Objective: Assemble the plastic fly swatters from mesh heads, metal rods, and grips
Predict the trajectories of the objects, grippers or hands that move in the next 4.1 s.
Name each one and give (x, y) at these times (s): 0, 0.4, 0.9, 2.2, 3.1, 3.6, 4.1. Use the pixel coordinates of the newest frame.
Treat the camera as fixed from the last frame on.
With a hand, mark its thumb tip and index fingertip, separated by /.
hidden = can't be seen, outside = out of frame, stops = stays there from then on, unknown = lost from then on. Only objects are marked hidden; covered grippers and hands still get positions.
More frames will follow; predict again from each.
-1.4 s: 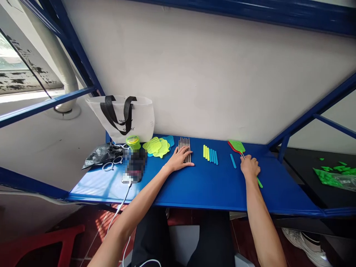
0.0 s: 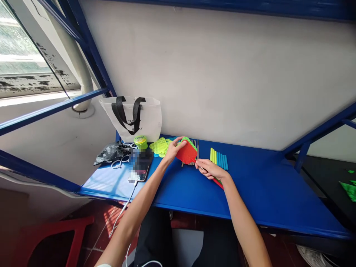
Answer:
red and green mesh swatter heads: (187, 151) (184, 234) outside (180, 197) (162, 155) (168, 148) (167, 148)
pair of metal swatter rods: (202, 168) (220, 228) hidden (213, 207) (257, 178) (226, 163) (212, 147)
red and green plastic grips: (219, 183) (253, 221) hidden (258, 222) (249, 208) (212, 180) (204, 168)
left hand: (187, 142)/(187, 141) (184, 227)/(177, 231) outside (188, 193)/(168, 195) (168, 156)/(164, 148) (175, 142)/(175, 134) unknown
right hand: (195, 161)/(198, 169) (211, 224)/(220, 235) unknown

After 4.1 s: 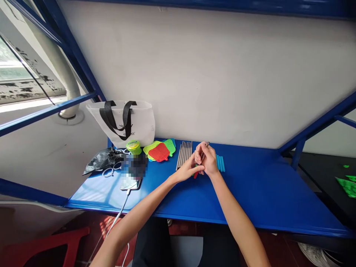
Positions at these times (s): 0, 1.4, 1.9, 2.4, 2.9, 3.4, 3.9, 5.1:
pair of metal swatter rods: (205, 151) (201, 155) (201, 152) (194, 150) (197, 151) (191, 150) (201, 152) (208, 146)
red and green plastic grips: (196, 173) (196, 173) (195, 175) (187, 181) (187, 181) (189, 173) (193, 166) (198, 165)
right hand: (203, 142)/(199, 151) (203, 149)/(201, 151) (204, 149)/(203, 152) (196, 152)/(197, 156) (201, 147)/(200, 152) (196, 153)/(191, 151) (202, 149)/(199, 146) (206, 145)/(201, 144)

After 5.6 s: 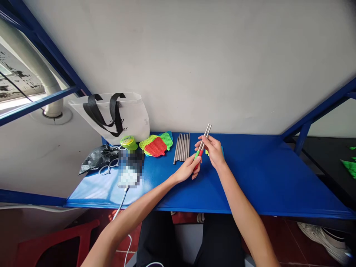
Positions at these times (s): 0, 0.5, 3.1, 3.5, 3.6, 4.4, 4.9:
pair of metal swatter rods: (205, 137) (212, 139) (239, 132) (238, 136) (238, 136) (202, 146) (207, 146)
red and green plastic grips: (197, 157) (202, 154) (205, 147) (205, 148) (204, 140) stops
row of metal rods: (181, 147) (181, 147) (181, 147) (181, 147) (179, 145) (188, 143) (189, 144)
left hand: (202, 155)/(201, 161) (206, 153)/(202, 161) (206, 148)/(203, 145) (202, 143)/(202, 145) (196, 139)/(196, 141) (193, 144)/(188, 139) (196, 148)/(189, 139)
right hand: (203, 136)/(199, 138) (211, 132)/(210, 137) (234, 133)/(232, 141) unknown

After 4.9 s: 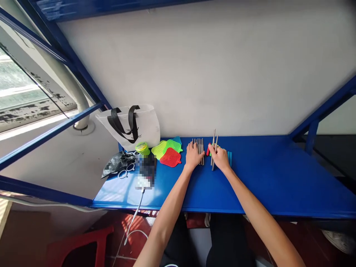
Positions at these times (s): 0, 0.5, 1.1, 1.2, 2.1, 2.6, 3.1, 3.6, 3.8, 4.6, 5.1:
pair of metal swatter rods: (214, 149) (207, 150) (207, 153) (206, 154) (204, 150) (204, 146) stops
left hand: (203, 152)/(197, 144) (206, 153)/(204, 146) (203, 151)/(201, 145) (203, 151)/(201, 145) (205, 167)/(202, 149) (204, 159)/(204, 150) (197, 159)/(193, 146) (196, 159)/(196, 151) (198, 159)/(196, 151) (202, 157)/(204, 150) (202, 157)/(203, 151)
right hand: (209, 146)/(213, 156) (203, 147)/(204, 149) (206, 150)/(204, 146) (208, 150)/(204, 148) (205, 164)/(202, 153) (205, 159)/(202, 149) (205, 157)/(202, 148) stops

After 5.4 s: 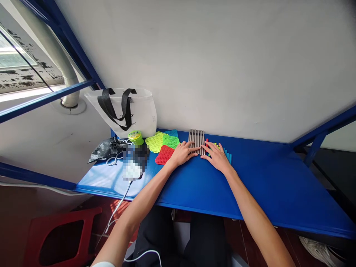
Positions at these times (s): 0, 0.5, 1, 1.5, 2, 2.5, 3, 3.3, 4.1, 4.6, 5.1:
red and green mesh swatter heads: (164, 154) (164, 154) (164, 154) (164, 154) (164, 154) (166, 159) (169, 149) (170, 147) (168, 146) (166, 144) (164, 144)
pile of yellow mesh heads: (154, 142) (154, 142) (154, 142) (154, 142) (154, 142) (154, 142) (151, 143) (153, 142) (155, 140) (162, 136) (159, 139)
left hand: (198, 154)/(200, 148) (198, 155)/(198, 147) (199, 155)/(200, 147) (199, 154)/(200, 147) (197, 155)/(199, 145) (179, 155)/(176, 138) (174, 136)/(168, 131) (173, 135)/(169, 133) (173, 144)/(167, 135) (164, 139)/(168, 135) (163, 139)/(169, 139)
right hand: (202, 154)/(200, 145) (201, 154)/(200, 147) (202, 153)/(199, 147) (202, 153)/(199, 147) (204, 152)/(202, 145) (210, 157)/(208, 145) (212, 152)/(206, 145) (208, 152)/(203, 147) (219, 149)/(213, 146) (220, 147)/(213, 144) (216, 148)/(210, 146)

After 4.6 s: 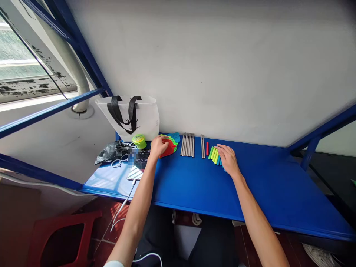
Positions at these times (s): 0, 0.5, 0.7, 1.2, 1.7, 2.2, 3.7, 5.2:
pair of metal swatter rods: (203, 146) (203, 146) (203, 146) (203, 146) (203, 144) (202, 143) (196, 142) (195, 146)
left hand: (166, 142)/(170, 138) (165, 142)/(170, 142) (163, 141)/(169, 141) (203, 160)/(205, 153) (204, 162)/(204, 157) (206, 154)/(203, 151) (205, 155)/(206, 149) (164, 143)/(158, 140)
right hand: (220, 150)/(213, 147) (216, 151)/(210, 149) (220, 149)/(214, 147) (216, 152)/(212, 146) (217, 152)/(213, 146) (215, 148)/(210, 143) (212, 159)/(211, 145) (229, 146)/(224, 143)

